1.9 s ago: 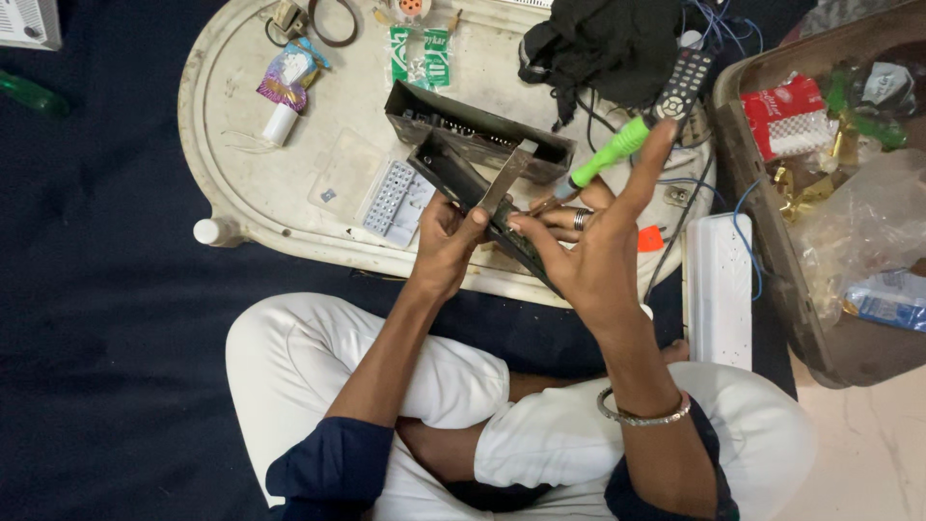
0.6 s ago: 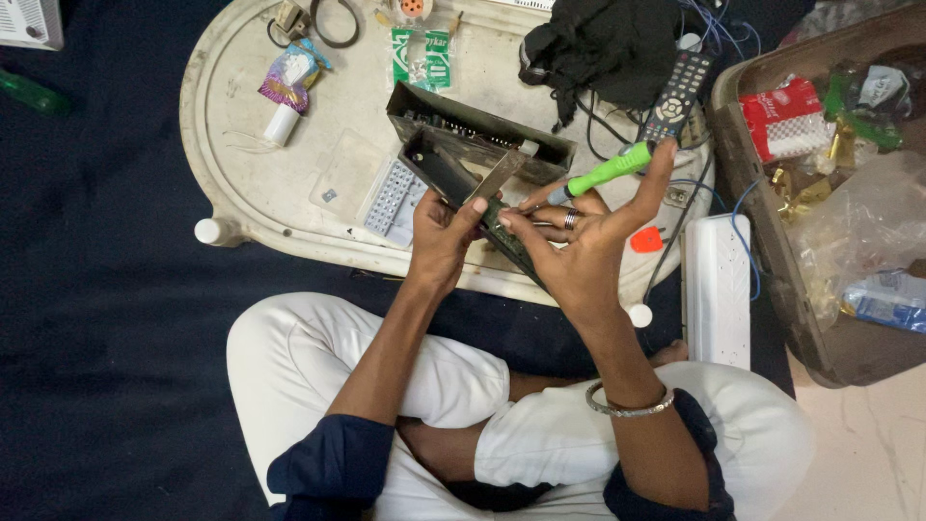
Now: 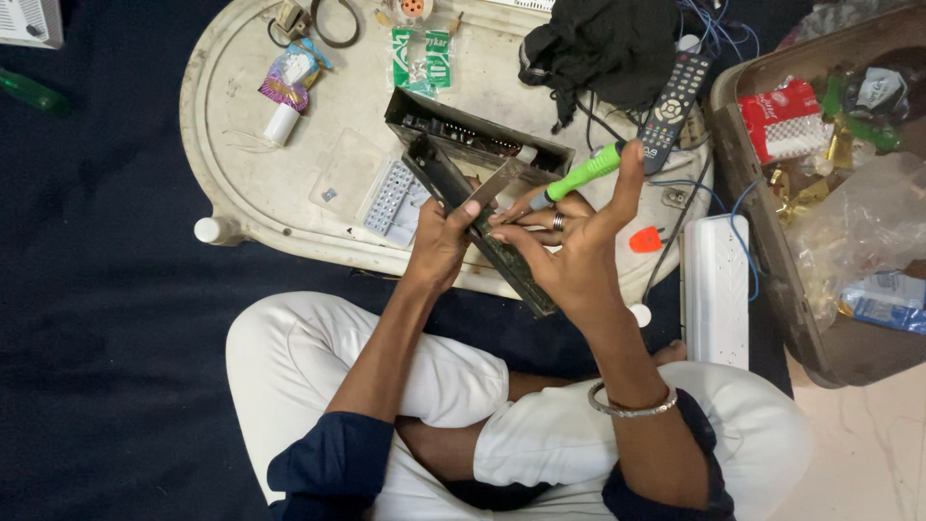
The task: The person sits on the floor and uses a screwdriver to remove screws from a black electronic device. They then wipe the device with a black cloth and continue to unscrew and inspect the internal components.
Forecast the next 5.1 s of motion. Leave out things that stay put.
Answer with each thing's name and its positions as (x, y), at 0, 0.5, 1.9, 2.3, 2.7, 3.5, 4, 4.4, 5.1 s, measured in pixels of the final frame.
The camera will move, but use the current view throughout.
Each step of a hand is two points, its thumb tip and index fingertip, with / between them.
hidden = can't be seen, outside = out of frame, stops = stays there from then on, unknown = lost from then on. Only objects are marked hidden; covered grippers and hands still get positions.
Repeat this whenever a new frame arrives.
left hand: (474, 201)/(482, 191) (474, 199)/(481, 197) (465, 202)/(474, 196) (468, 204)/(474, 197) (468, 201)/(475, 200) (471, 194)/(471, 200) (459, 190)/(470, 195) (457, 189)/(482, 197) (454, 182)/(476, 195)
right hand: (507, 228)/(626, 157) (512, 221)/(638, 150) (523, 216)/(623, 142) (518, 218)/(618, 148) (516, 220)/(622, 134) (509, 216)/(629, 142) (505, 217)/(631, 139) (503, 228)/(620, 138) (552, 186)/(612, 133)

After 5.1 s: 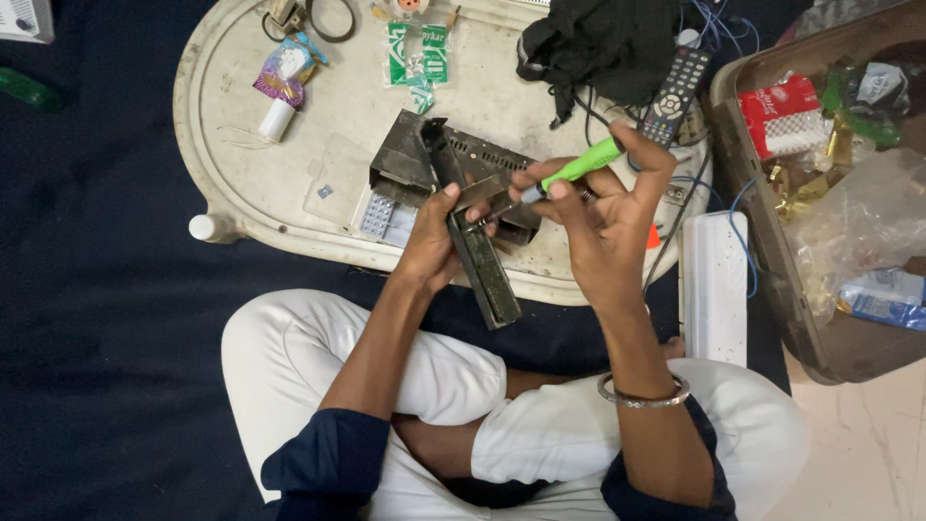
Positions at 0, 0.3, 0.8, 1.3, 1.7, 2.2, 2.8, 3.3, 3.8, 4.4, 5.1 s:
green-handled screwdriver: (556, 181) (552, 189) (564, 194) (553, 187) (553, 195) (553, 187) (559, 188) (553, 186) (561, 190) (607, 175) (516, 241)
left hand: (453, 179)/(475, 192) (456, 182)/(476, 196) (447, 181)/(465, 182) (446, 180)/(469, 188) (451, 179)/(471, 188) (455, 178)/(472, 189) (452, 180)/(472, 183) (450, 178)/(469, 187) (451, 176)/(466, 190) (445, 172)/(472, 183) (436, 172)/(473, 166)
right hand: (553, 181)/(613, 128) (545, 192)/(603, 154) (542, 191)/(623, 157) (547, 193)/(598, 155) (538, 196)/(602, 161) (550, 192)/(601, 151) (543, 189)/(615, 150) (551, 188)/(602, 146) (546, 187)/(609, 156) (602, 168)/(632, 122) (485, 266)/(482, 253)

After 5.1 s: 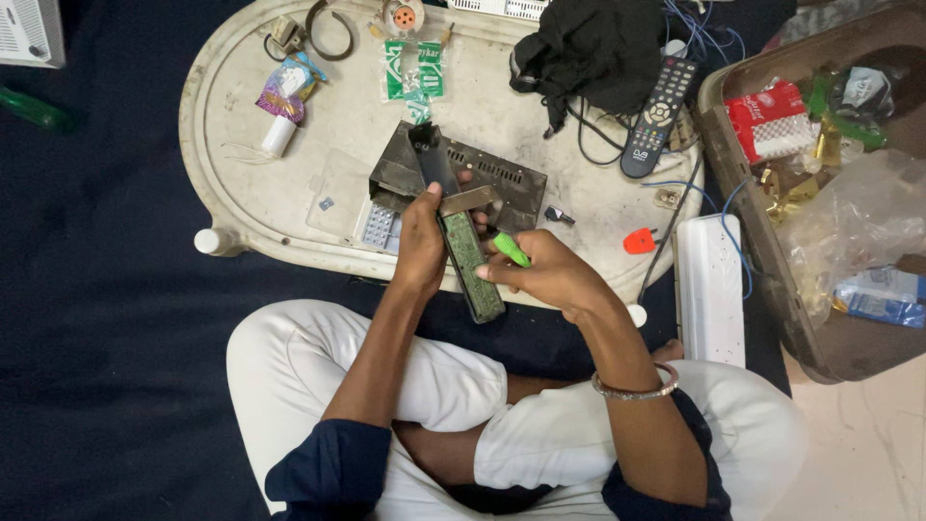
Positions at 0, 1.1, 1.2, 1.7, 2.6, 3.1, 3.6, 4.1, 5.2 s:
green-handled screwdriver: (512, 250) (538, 230) (535, 232) (553, 218) (529, 227) (535, 229) (525, 232) (522, 233) (529, 225)
black front panel with green circuit board: (456, 224) (463, 190) (462, 191) (452, 184) (452, 176) (455, 175) (454, 175) (454, 175) (457, 168)
black vented metal device casing: (459, 181) (463, 183) (463, 183) (469, 154) stops
left hand: (432, 187)/(468, 180) (481, 223)/(476, 201) (481, 223)/(477, 204) (469, 219)/(466, 188) (471, 222)/(444, 171) (478, 219)/(456, 168) (481, 223)/(459, 170) (488, 236)/(458, 169) (496, 255)/(448, 167)
right hand: (482, 276)/(479, 263) (518, 251)/(547, 206) (517, 248)/(549, 207) (533, 216)/(560, 182) (518, 229)/(529, 221) (497, 238)/(498, 230) (495, 236)/(503, 221) stops

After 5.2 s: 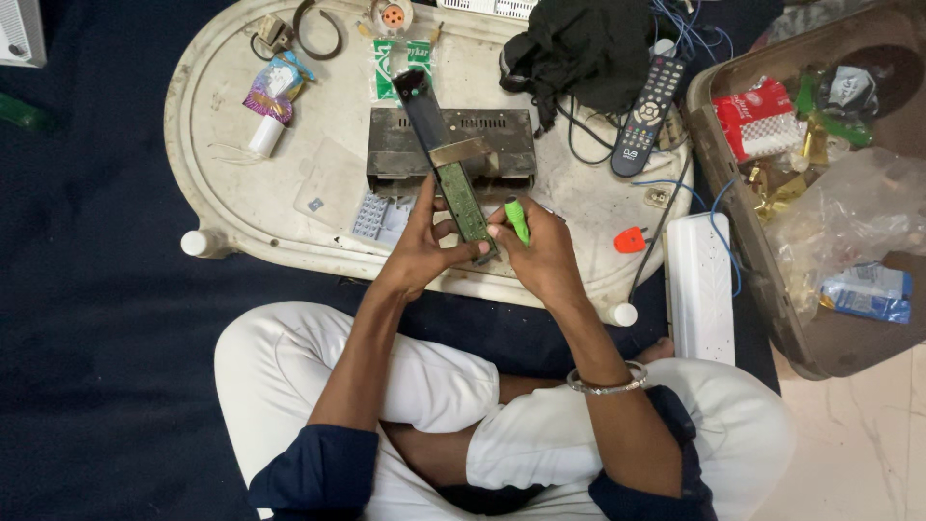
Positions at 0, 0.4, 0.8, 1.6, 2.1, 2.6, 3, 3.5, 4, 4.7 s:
left hand: (485, 253)/(437, 166) (483, 254)/(436, 165) (485, 248)/(442, 164) (479, 240)/(445, 169) (482, 242)/(446, 168) (482, 240)/(449, 169) (472, 228)/(451, 176) (476, 231)/(451, 183) stops
right hand: (489, 229)/(497, 224) (488, 227)/(496, 220) (488, 227)/(494, 222) (490, 228)/(497, 220) (490, 228)/(494, 220) (489, 229)/(495, 221) (492, 229)/(499, 218) (491, 252)/(498, 238) stops

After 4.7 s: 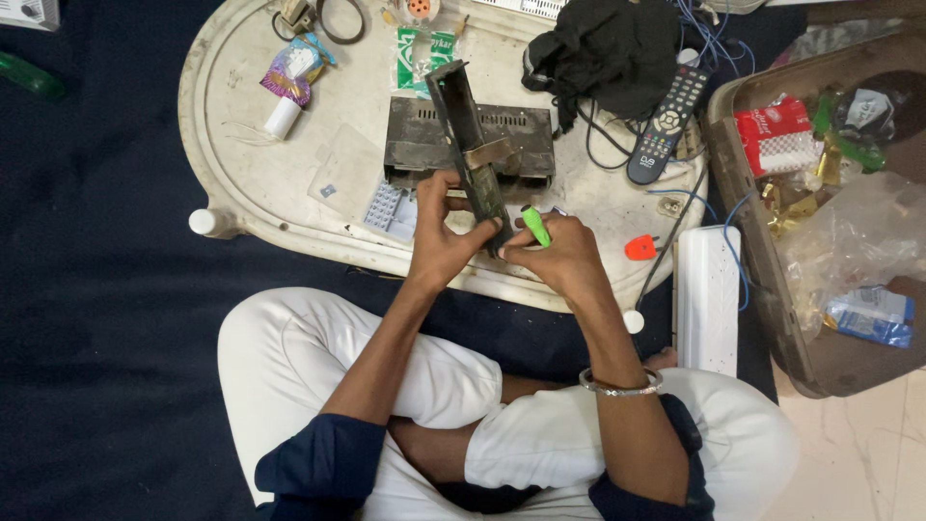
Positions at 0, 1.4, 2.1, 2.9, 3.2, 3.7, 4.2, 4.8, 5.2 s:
green-handled screwdriver: (537, 227) (529, 244) (581, 217) (561, 210) (563, 212) (560, 217) (559, 217) (560, 216) (564, 212)
left hand: (495, 225)/(470, 181) (489, 219)/(465, 180) (490, 221)/(465, 169) (490, 215)/(461, 163) stops
right hand: (505, 254)/(512, 242) (503, 259)/(503, 238) (597, 170)/(566, 196) (537, 225)/(548, 210) stops

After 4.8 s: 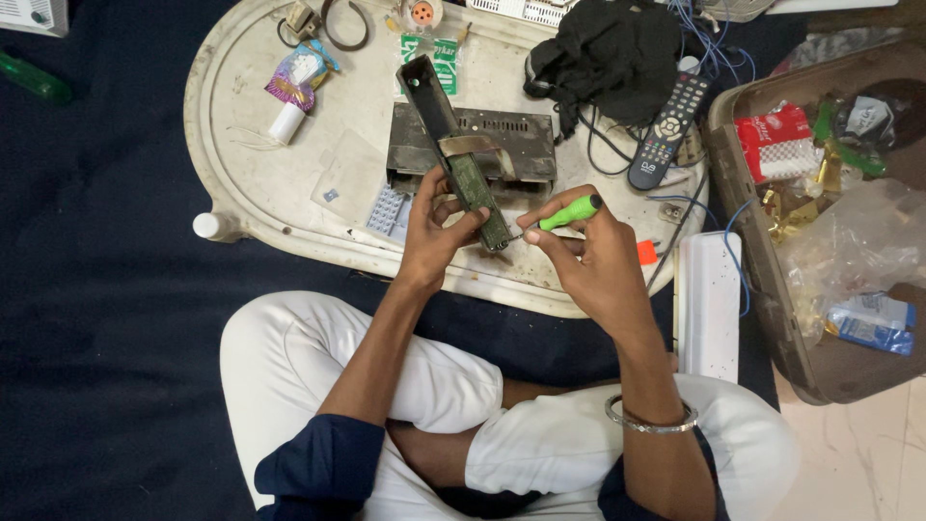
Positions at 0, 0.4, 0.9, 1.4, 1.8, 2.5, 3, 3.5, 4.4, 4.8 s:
green-handled screwdriver: (558, 219) (563, 215) (573, 212) (570, 213) (573, 212) (568, 212) (552, 218) (531, 224) (525, 236) (533, 232)
left hand: (486, 216)/(459, 165) (493, 238)/(456, 161) stops
right hand: (527, 232)/(546, 213) (532, 228)/(545, 210) (543, 227)/(558, 205) (540, 229)/(556, 208) (544, 221)/(560, 202) (539, 220)/(558, 203) (519, 230)/(539, 211) (519, 238)/(531, 190) (511, 247)/(525, 204) (520, 229)/(543, 213)

